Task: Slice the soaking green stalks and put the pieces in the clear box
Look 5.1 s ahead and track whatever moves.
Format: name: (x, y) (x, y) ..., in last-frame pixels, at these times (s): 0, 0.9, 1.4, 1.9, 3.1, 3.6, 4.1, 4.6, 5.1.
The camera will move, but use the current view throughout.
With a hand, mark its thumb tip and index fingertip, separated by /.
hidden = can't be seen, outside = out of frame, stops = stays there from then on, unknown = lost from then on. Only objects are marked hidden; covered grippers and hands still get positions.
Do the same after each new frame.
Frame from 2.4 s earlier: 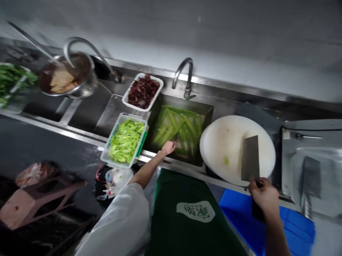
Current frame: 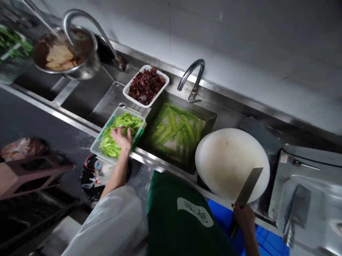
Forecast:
steel cleaver with black handle: hidden hidden hidden hidden (245, 172) (243, 174) (244, 166) (236, 158) (233, 155)
long peeled green stalk: hidden hidden hidden (185, 132) (225, 164) (226, 164) (228, 164) stops
left hand: (131, 128)/(128, 128) (192, 140)/(194, 138) unknown

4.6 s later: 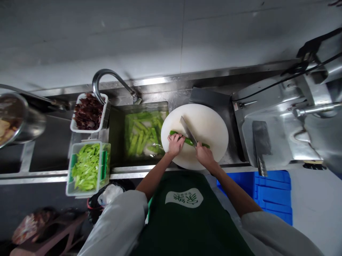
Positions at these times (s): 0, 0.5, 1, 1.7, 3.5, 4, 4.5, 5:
steel cleaver with black handle: (189, 132) (185, 132) (180, 135) (177, 134) (179, 135) (181, 138) (182, 141) (200, 164)
long peeled green stalk: (189, 141) (189, 140) (191, 143) (190, 142) hidden hidden hidden (195, 145)
left hand: (184, 141)/(186, 139) (183, 141)/(185, 139) (179, 139)/(181, 137) (176, 137)/(178, 135) (176, 140)/(178, 139) (172, 146)/(177, 144) (90, 224)/(93, 217) (173, 136)/(178, 132)
right hand: (197, 152)/(198, 147) (194, 153)/(193, 147) (192, 153)/(190, 149) (189, 152)/(187, 148) (185, 143)/(187, 147) unknown

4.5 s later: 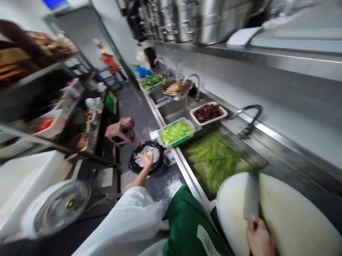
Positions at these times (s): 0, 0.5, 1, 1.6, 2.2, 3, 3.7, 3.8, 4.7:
steel cleaver with black handle: (252, 202) (247, 246) (247, 232) (249, 229) (245, 235) (247, 229) (245, 233) (244, 225) (246, 231)
short green stalk chunk: hidden hidden (250, 186) (250, 202) (249, 201) stops
left hand: (164, 155)/(165, 153) (250, 187)/(259, 190) (239, 186)/(239, 181) (243, 204)/(239, 198) (241, 205)/(243, 208) (240, 206)/(243, 209) (238, 205)/(243, 207) stops
right hand: (246, 218)/(245, 218) outside outside outside outside outside outside outside outside

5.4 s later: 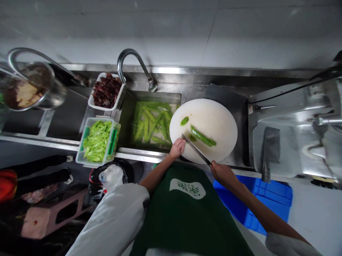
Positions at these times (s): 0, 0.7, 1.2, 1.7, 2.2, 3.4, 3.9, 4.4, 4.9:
steel cleaver with black handle: (198, 151) (202, 153) (195, 153) (196, 150) (196, 151) (192, 150) stops
short green stalk chunk: (184, 137) (185, 137) (192, 137) stops
oval green stalk chunk: (185, 121) (185, 121) (180, 118) (185, 143) (186, 142) (185, 143) stops
left hand: (185, 144)/(188, 141) (185, 144)/(187, 142) (179, 123)/(182, 122) (184, 143)/(185, 142) (185, 144)/(188, 143) (183, 145)/(186, 143) stops
right hand: (210, 166)/(212, 168) (217, 168)/(218, 171) (206, 168)/(207, 170) (205, 167)/(206, 169) (205, 169)/(205, 171) (203, 168)/(203, 169) (203, 168)/(203, 168) (200, 166)/(201, 167) (201, 166)/(202, 168)

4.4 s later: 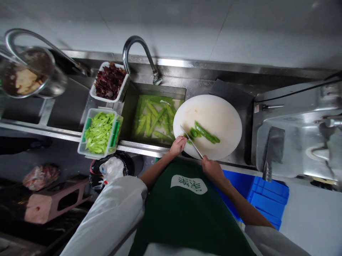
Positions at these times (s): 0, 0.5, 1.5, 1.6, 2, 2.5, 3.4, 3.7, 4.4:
short green stalk chunk: hidden hidden hidden hidden (193, 124) (186, 137) stops
left hand: (186, 142)/(188, 140) (185, 143)/(188, 141) (176, 127)/(178, 126) (185, 120)/(188, 117) (193, 128)/(196, 124) (185, 135)/(182, 133) (187, 138)/(189, 137) (186, 138)/(188, 138) (183, 139)/(186, 138)

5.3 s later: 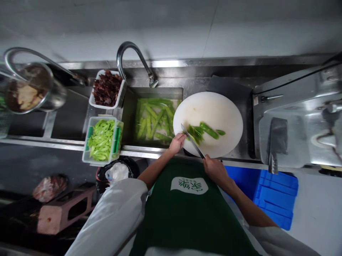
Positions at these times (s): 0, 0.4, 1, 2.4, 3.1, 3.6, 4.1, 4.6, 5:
short green stalk chunk: hidden hidden hidden (200, 119) (186, 132) (187, 134) stops
left hand: (184, 138)/(188, 137) (184, 139)/(188, 137) (184, 139)/(188, 137) (203, 123)/(205, 119) (186, 134)/(187, 135) stops

